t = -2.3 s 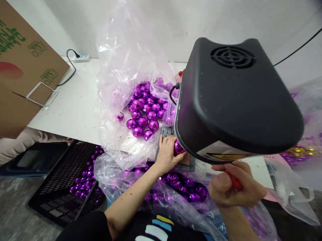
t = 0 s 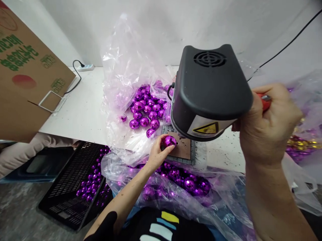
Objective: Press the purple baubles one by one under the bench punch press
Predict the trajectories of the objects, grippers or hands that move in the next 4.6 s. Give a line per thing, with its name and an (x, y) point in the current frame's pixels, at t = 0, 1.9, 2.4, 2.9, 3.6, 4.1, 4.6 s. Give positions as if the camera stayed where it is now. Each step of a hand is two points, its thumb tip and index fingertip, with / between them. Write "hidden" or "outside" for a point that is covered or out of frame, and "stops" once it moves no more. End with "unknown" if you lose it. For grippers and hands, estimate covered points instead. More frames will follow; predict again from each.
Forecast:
red-handled press lever: (264, 102) (232, 164) (226, 164) (246, 156) (265, 122) (266, 119) (265, 117)
purple faceted bauble: (170, 142) (179, 143) (179, 143) (180, 143) hidden hidden hidden
purple faceted bauble: (150, 133) (150, 133) (150, 133) (150, 133) (150, 133) (140, 130) (168, 142)
left hand: (173, 145)/(169, 135) (183, 148)/(182, 137) (182, 147)/(181, 136) (182, 146)/(182, 138) (160, 143)/(162, 138) (148, 132)/(142, 124) (168, 142)/(167, 135)
right hand: (242, 91)/(237, 99) (214, 154)/(215, 154) (213, 155)/(213, 153) (225, 145)/(224, 140) (238, 111)/(238, 113) (239, 109)/(238, 111) (240, 108)/(238, 111)

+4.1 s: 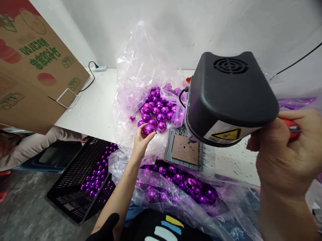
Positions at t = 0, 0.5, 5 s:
purple faceted bauble: (149, 131) (176, 145) hidden
left hand: (157, 133)/(151, 125) (177, 145)/(176, 138) (134, 123)/(131, 116)

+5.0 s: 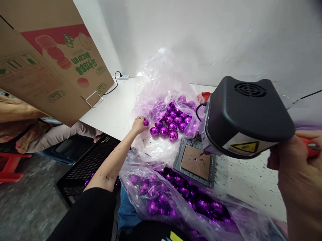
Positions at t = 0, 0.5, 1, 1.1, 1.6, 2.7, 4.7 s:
red-handled press lever: hidden (312, 146) (310, 145) (310, 146) (311, 136) (310, 131) (257, 195)
purple faceted bauble: (145, 123) (153, 128) (180, 148) (183, 150) (194, 153) (199, 157) (199, 158)
left hand: (148, 127)/(146, 120) (156, 134)/(154, 122) (181, 148)/(182, 141) (186, 151)/(185, 143) (196, 158)/(196, 147) (204, 162)/(202, 153) (205, 165)/(203, 152)

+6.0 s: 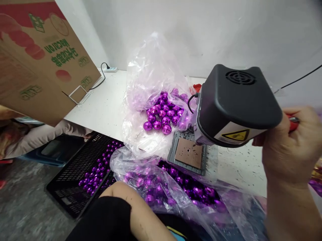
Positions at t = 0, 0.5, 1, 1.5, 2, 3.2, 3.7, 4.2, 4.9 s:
red-handled press lever: (291, 123) (291, 122) (290, 120) (290, 116) (289, 116) (281, 155) (254, 176) (248, 179) (239, 173)
purple faceted bauble: (147, 126) (147, 126) (147, 123) (171, 145) (186, 145) (192, 149) stops

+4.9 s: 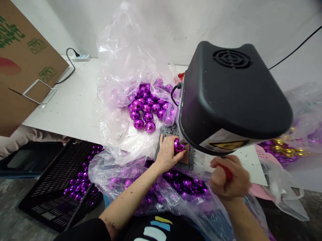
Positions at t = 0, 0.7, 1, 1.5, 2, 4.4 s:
red-handled press lever: (226, 172) (290, 121) (287, 117) (290, 110) (290, 109) (236, 174)
purple faceted bauble: (150, 127) (150, 127) (150, 126) (161, 144) (174, 143) (179, 146)
left hand: (183, 149)/(181, 139) (182, 194)/(181, 177) (154, 127)/(154, 123) (157, 135)/(165, 140) (177, 147)/(175, 135) (180, 150)/(182, 140)
right hand: (213, 160)/(210, 160) (261, 105)/(251, 108) (261, 102)/(251, 106) (268, 92)/(251, 106) (272, 92)/(252, 106) (218, 165)/(217, 157)

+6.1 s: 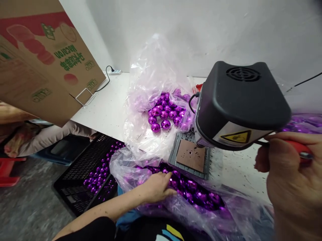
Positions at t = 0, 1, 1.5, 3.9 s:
red-handled press lever: (299, 152) (304, 133) (302, 116) (247, 181)
purple faceted bauble: (166, 125) (181, 146) (189, 147) (194, 151)
left hand: (177, 191)/(173, 175) (185, 145)/(183, 141) (192, 152)/(190, 140) (197, 156)/(196, 146)
right hand: (269, 139)/(263, 136) (277, 118)/(268, 125) (283, 101)/(269, 108) (232, 166)/(230, 165)

